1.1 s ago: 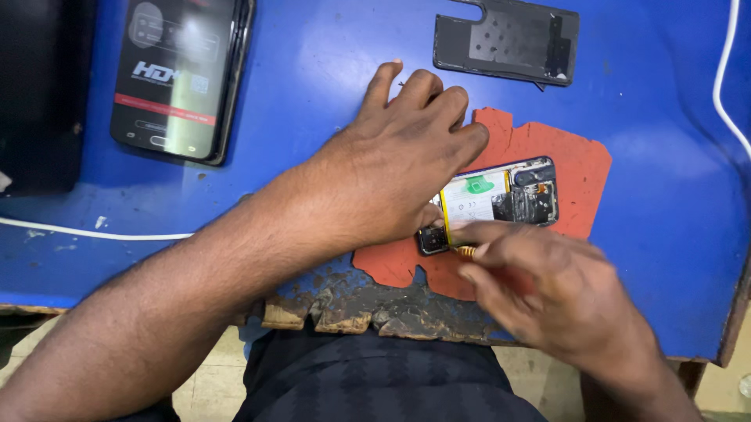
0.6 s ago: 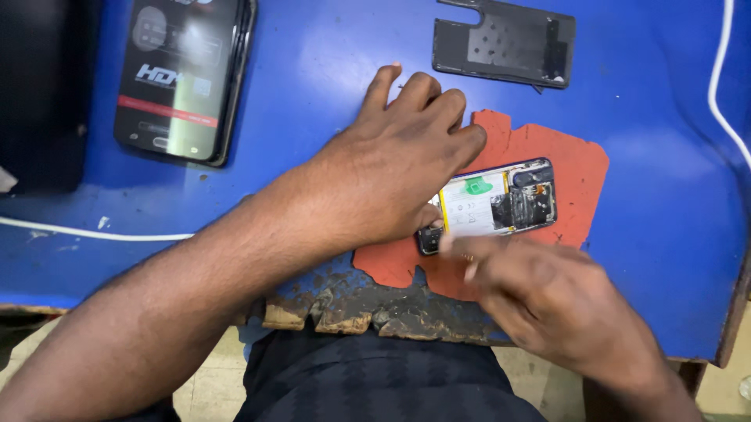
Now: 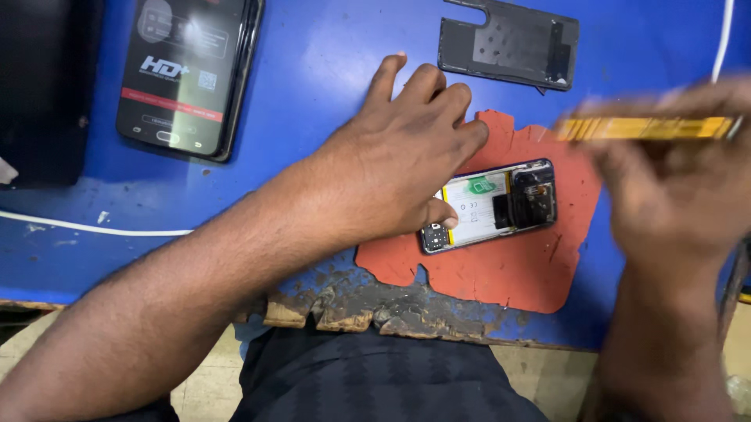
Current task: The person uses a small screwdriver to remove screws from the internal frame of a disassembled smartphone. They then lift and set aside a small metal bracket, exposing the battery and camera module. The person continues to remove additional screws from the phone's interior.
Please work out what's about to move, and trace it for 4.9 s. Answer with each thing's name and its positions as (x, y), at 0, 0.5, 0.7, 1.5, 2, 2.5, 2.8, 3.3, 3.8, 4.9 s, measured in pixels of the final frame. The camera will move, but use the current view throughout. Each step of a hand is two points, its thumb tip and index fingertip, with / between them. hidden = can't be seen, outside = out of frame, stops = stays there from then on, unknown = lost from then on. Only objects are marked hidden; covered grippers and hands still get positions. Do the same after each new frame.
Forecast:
gold precision screwdriver: (643, 128) (604, 49) (603, 53) (625, 112) (623, 129) (621, 138) (622, 136) (630, 136) (609, 144) (462, 221)
tiny screw: hidden hidden hidden hidden hidden (494, 127) (491, 128) (500, 131) (484, 141) hidden
left hand: (441, 220)/(464, 139) (477, 151)/(470, 108) (476, 130)/(467, 104) (493, 134)/(486, 119) (489, 133)/(484, 119) (489, 138)/(481, 123) (486, 144)/(480, 119) (491, 145)/(489, 126) (482, 166)/(482, 133) (428, 178)/(440, 157)
right hand: (597, 137)/(647, 116) (580, 59)/(632, 45) (577, 67)/(627, 52) (594, 120)/(673, 101) (582, 139)/(646, 133) (579, 131)/(640, 125) (583, 128)/(606, 122) (598, 123)/(602, 124) (571, 150)/(649, 124) (465, 243)/(487, 223)

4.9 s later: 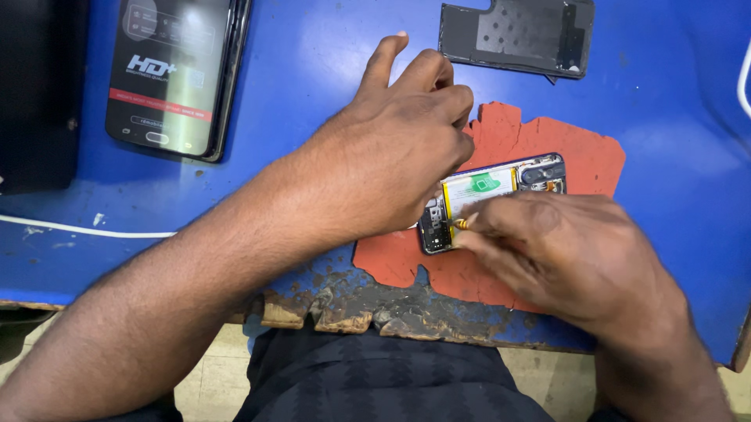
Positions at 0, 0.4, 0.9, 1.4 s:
left hand: (430, 177)/(443, 154) (428, 177)/(441, 154) (435, 183)/(443, 162) (429, 143)/(463, 128)
right hand: (468, 246)/(491, 226) (462, 247)/(483, 229) (450, 245)/(468, 214) (452, 254)/(464, 231)

